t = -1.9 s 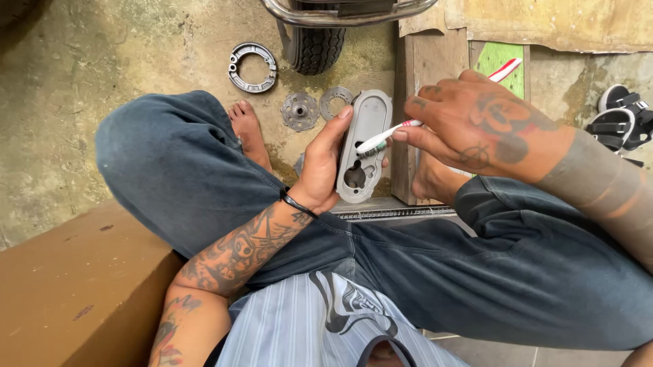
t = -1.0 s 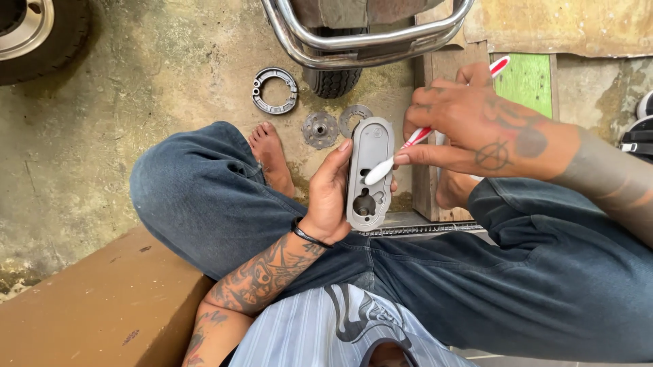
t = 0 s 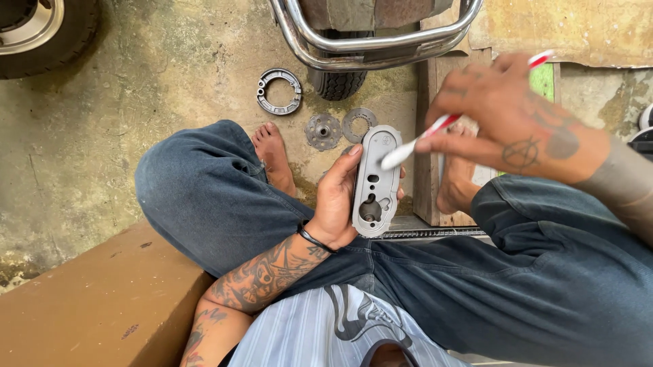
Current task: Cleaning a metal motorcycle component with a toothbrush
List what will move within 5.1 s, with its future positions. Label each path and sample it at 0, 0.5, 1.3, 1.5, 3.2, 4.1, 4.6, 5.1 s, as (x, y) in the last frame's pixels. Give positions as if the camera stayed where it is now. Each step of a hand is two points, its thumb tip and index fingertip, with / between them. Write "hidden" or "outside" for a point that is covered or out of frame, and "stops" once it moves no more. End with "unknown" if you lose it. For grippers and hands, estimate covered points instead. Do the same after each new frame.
grey oval metal plate with holes: (377, 180) (378, 182) (380, 186) (379, 183) (378, 113) (391, 128) (394, 132) (396, 136)
red and white toothbrush: (456, 116) (444, 130) (458, 114) (452, 126) (464, 70) (490, 68) (470, 89) (482, 76)
left hand: (357, 149)/(391, 150) (359, 150)/(391, 152) (361, 151)/(393, 152) (359, 151)/(397, 157) (351, 78)/(399, 81) (366, 112)/(414, 97) (370, 112)/(416, 114) (376, 104)/(416, 113)
right hand: (422, 152)/(439, 137) (415, 165)/(431, 145) (422, 149)/(444, 134) (419, 164)/(436, 144) (427, 93)/(437, 81) (441, 93)/(452, 81) (430, 128)/(444, 108) (440, 101)/(458, 88)

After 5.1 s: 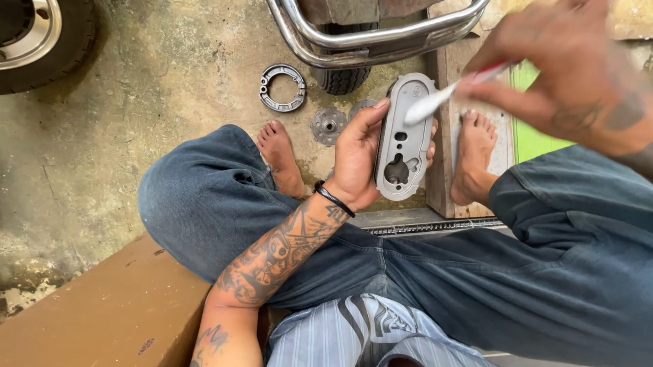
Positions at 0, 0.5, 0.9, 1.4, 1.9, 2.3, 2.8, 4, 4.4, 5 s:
red and white toothbrush: (500, 67) (491, 84) (484, 95) (493, 89) (512, 60) (503, 66) (469, 107) (494, 79) (493, 93) (501, 83)
left hand: (384, 103)/(427, 109) (388, 102)/(432, 103) (391, 103)/(432, 101) (384, 100)/(424, 92) (381, 98)/(422, 101) (385, 100)/(425, 106) (393, 102)/(427, 108) (389, 102)/(426, 107) (389, 103)/(422, 101) (388, 101)/(427, 105)
right hand: (453, 98)/(473, 81) (443, 120)/(463, 99) (443, 134)/(455, 111) (452, 125)/(463, 106) (462, 88)/(480, 72) (451, 92)/(481, 71) (424, 154)/(443, 130) (445, 114)/(467, 92) (446, 127)/(467, 108) (457, 117)/(469, 97)

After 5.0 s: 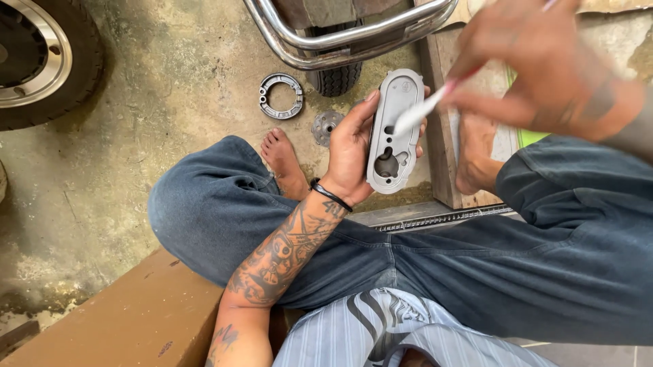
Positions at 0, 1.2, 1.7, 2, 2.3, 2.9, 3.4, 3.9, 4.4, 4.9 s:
grey oval metal plate with holes: (396, 131) (397, 133) (397, 134) (397, 134) (395, 134) (393, 134) (397, 131) (401, 133) (408, 137) (408, 137)
red and white toothbrush: (480, 65) (499, 36) (462, 100) (463, 92) (456, 96) (464, 73) (453, 88) (457, 95) (461, 104) (458, 105)
left hand: (375, 95)/(414, 95) (380, 98)/(419, 91) (381, 98)/(420, 92) (381, 100)/(414, 100) (379, 100)/(410, 101) (389, 109)/(425, 105) (416, 135)/(429, 95) (422, 139)/(432, 105) (430, 143)/(441, 110) (431, 141)/(438, 116)
right hand: (440, 103)/(451, 82) (458, 57)/(481, 43) (430, 145)/(437, 122) (423, 138)/(437, 112) (422, 130)/(436, 104) (421, 119)/(434, 95) (472, 108)/(471, 107) (469, 121)/(474, 114) (467, 118)/(476, 112) (467, 112)/(477, 109)

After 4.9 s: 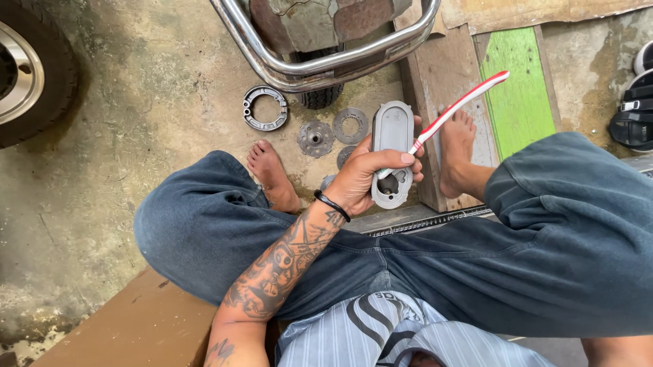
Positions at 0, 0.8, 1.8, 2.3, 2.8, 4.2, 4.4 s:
grey oval metal plate with holes: (393, 153) (397, 154) (389, 151) (385, 148) (377, 143) (355, 89) (360, 50)
red and white toothbrush: (439, 122) (439, 126) (428, 122) (424, 118) (419, 110) hidden hidden
left hand: (414, 157)/(420, 132) (418, 161)/(417, 142) (411, 154)/(406, 137) (408, 152)/(403, 133) (397, 148)/(401, 115) (344, 71)/(374, 65) (384, 76)/(339, 50)
right hand: (447, 121)/(457, 117) (445, 116)/(448, 120) (443, 130)/(441, 125) (448, 117)/(451, 120) (435, 123)/(451, 122) (472, 110)/(489, 75) (440, 136)/(463, 118)

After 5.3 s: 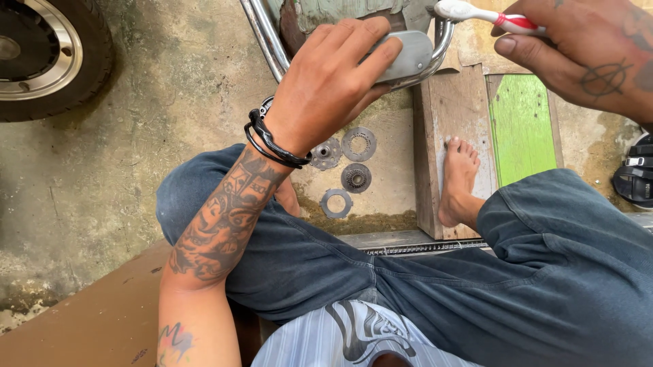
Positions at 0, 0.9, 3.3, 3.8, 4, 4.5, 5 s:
grey oval metal plate with holes: (388, 56) (382, 57) (373, 70) (373, 68) (375, 63) stops
red and white toothbrush: hidden (491, 49) (431, 57) (438, 44) (418, 72) (433, 47) (432, 52)
left hand: (389, 76)/(391, 47) (371, 83)/(376, 31) (337, 90)/(342, 44) stops

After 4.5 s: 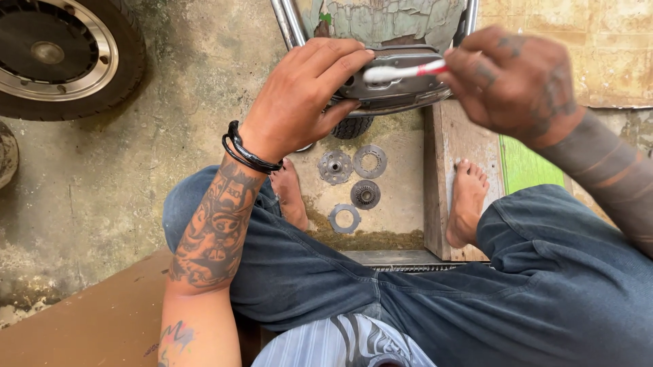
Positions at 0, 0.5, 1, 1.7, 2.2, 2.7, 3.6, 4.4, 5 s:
red and white toothbrush: (449, 65) (448, 70) (436, 88) (451, 71) (444, 80) (459, 63) (450, 72) (456, 65) (461, 63)
right hand: (434, 76)/(445, 58) (435, 78)/(447, 62) (427, 90)/(441, 75) (440, 78)/(453, 62) (436, 83)/(447, 70) (444, 72)/(456, 58) (439, 78)/(449, 65) (443, 75)/(455, 61) (448, 69)/(461, 57)

